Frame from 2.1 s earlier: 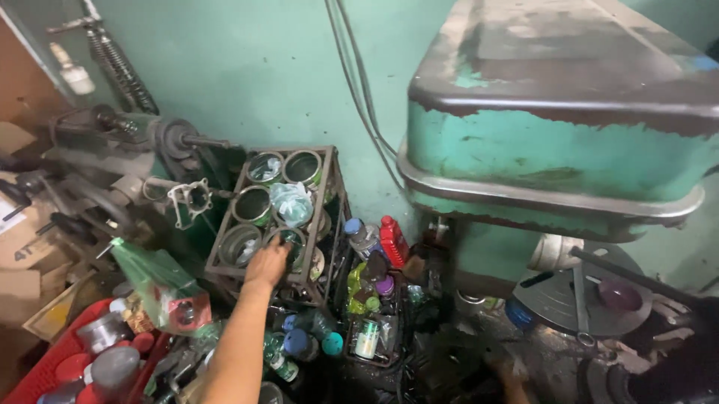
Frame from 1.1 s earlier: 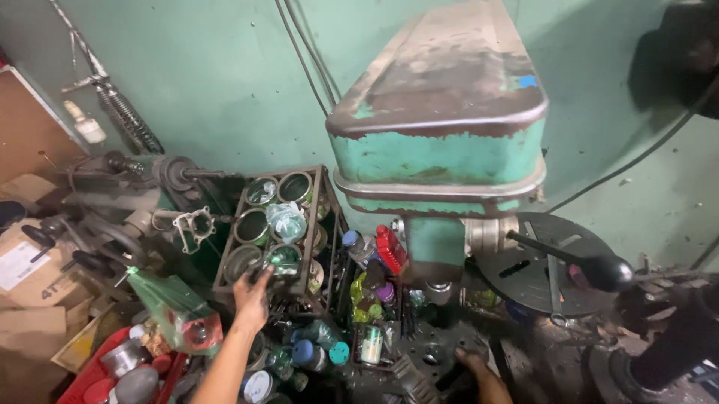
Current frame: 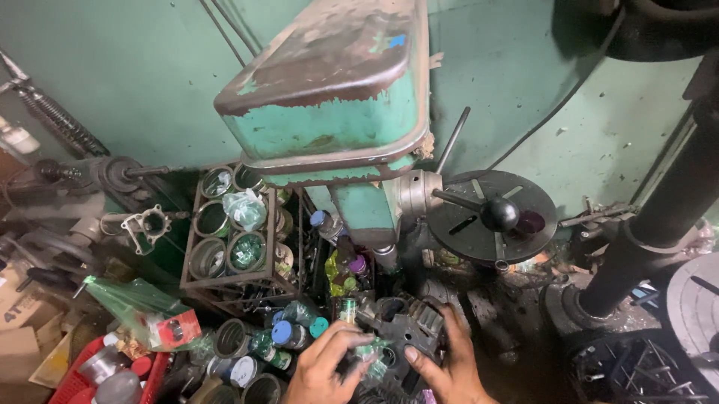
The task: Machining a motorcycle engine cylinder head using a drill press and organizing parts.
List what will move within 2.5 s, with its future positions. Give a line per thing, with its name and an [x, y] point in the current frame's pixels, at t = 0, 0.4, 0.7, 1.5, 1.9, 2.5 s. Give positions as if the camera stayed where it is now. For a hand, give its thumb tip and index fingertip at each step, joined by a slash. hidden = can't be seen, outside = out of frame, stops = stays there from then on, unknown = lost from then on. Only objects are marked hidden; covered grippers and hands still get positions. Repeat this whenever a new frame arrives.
small green plastic parts packet: [368, 359] [378, 365] [379, 365] [392, 373] [392, 362] [392, 368]
left hand: [372, 360]/[369, 343] [368, 362]/[359, 364] [370, 360]/[362, 366] [375, 381]/[379, 374] [387, 374]/[391, 364] [386, 376]/[389, 354]

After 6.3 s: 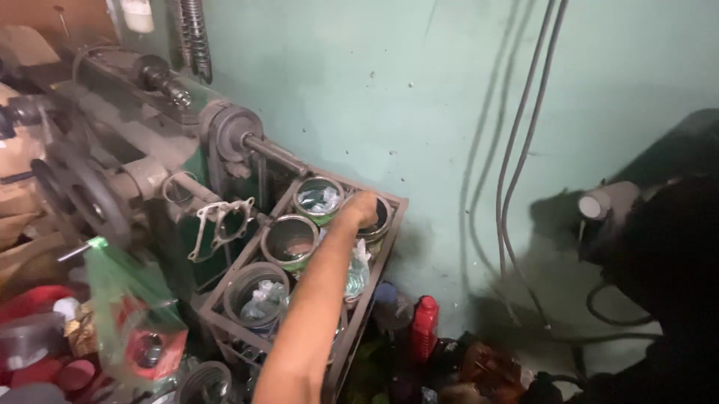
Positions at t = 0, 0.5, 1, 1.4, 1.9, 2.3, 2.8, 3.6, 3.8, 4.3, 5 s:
left hand: [371, 214]/[370, 214] [382, 313]/[381, 278] outside outside outside outside outside outside outside outside outside

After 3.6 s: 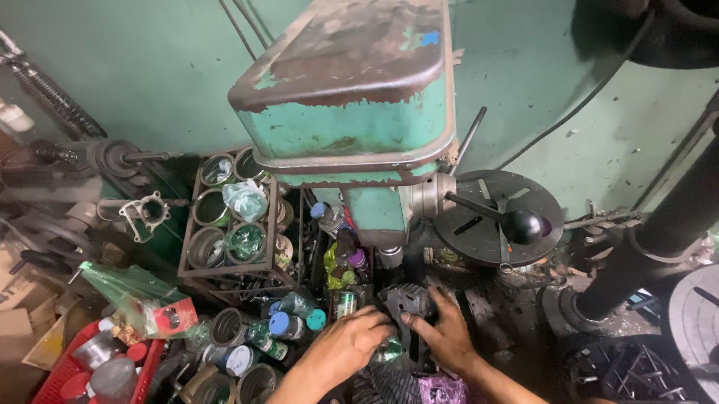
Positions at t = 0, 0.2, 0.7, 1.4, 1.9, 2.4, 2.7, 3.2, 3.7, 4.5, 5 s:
grey metal motorcycle cylinder head: [409, 321] [408, 325] [406, 341] [412, 329] [408, 333] [409, 324] [406, 320] [396, 318] [407, 315] [353, 341] [349, 352]
small green plastic parts packet: [389, 349] [392, 347] [402, 327] [394, 328] [393, 335] [389, 331] [396, 334] [384, 339] [410, 299] [378, 333] [356, 356]
left hand: [378, 341]/[390, 332] [384, 349]/[384, 331] [396, 382]/[393, 311] [392, 335]/[391, 313] [391, 345]/[394, 323] [402, 348]/[395, 329] [390, 333]/[388, 324] [379, 336]/[380, 328] [371, 330]/[345, 320] [353, 318]/[334, 312] [348, 325]/[338, 319]
right hand: [406, 319]/[417, 292] [405, 322]/[408, 302] [420, 308]/[405, 311] [419, 307]/[413, 307] [421, 311]/[413, 312] [409, 318]/[417, 301] [407, 318]/[426, 287] [396, 324]/[414, 286] [432, 308]/[422, 301] [372, 358]/[368, 348] [361, 356]/[358, 343]

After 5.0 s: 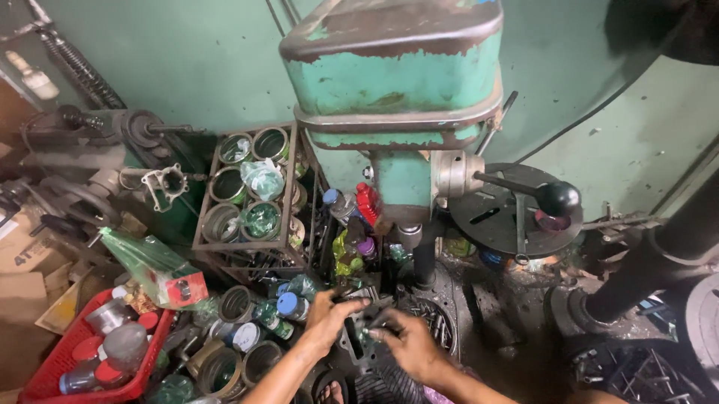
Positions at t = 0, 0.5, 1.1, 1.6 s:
grey metal motorcycle cylinder head: [362, 332] [302, 298] [331, 297] [375, 314]
small green plastic parts packet: [371, 334] [447, 265] [480, 249] [512, 232]
left hand: [364, 305]/[352, 300] [304, 283]/[290, 277] [328, 291]/[315, 282] [356, 286]/[353, 292]
right hand: [374, 336]/[372, 324] [456, 283]/[458, 263] [499, 239]/[506, 227] [385, 346]/[400, 292]

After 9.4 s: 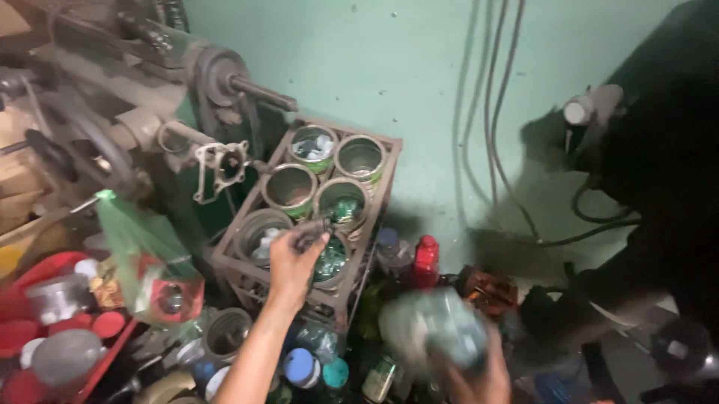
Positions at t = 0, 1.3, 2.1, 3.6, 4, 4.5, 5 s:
crumpled pale blue plastic bag of parts: [434, 330] [359, 230] stops
left hand: [325, 239]/[324, 227] outside outside outside outside outside outside
right hand: [422, 334]/[455, 294] outside outside outside outside outside outside

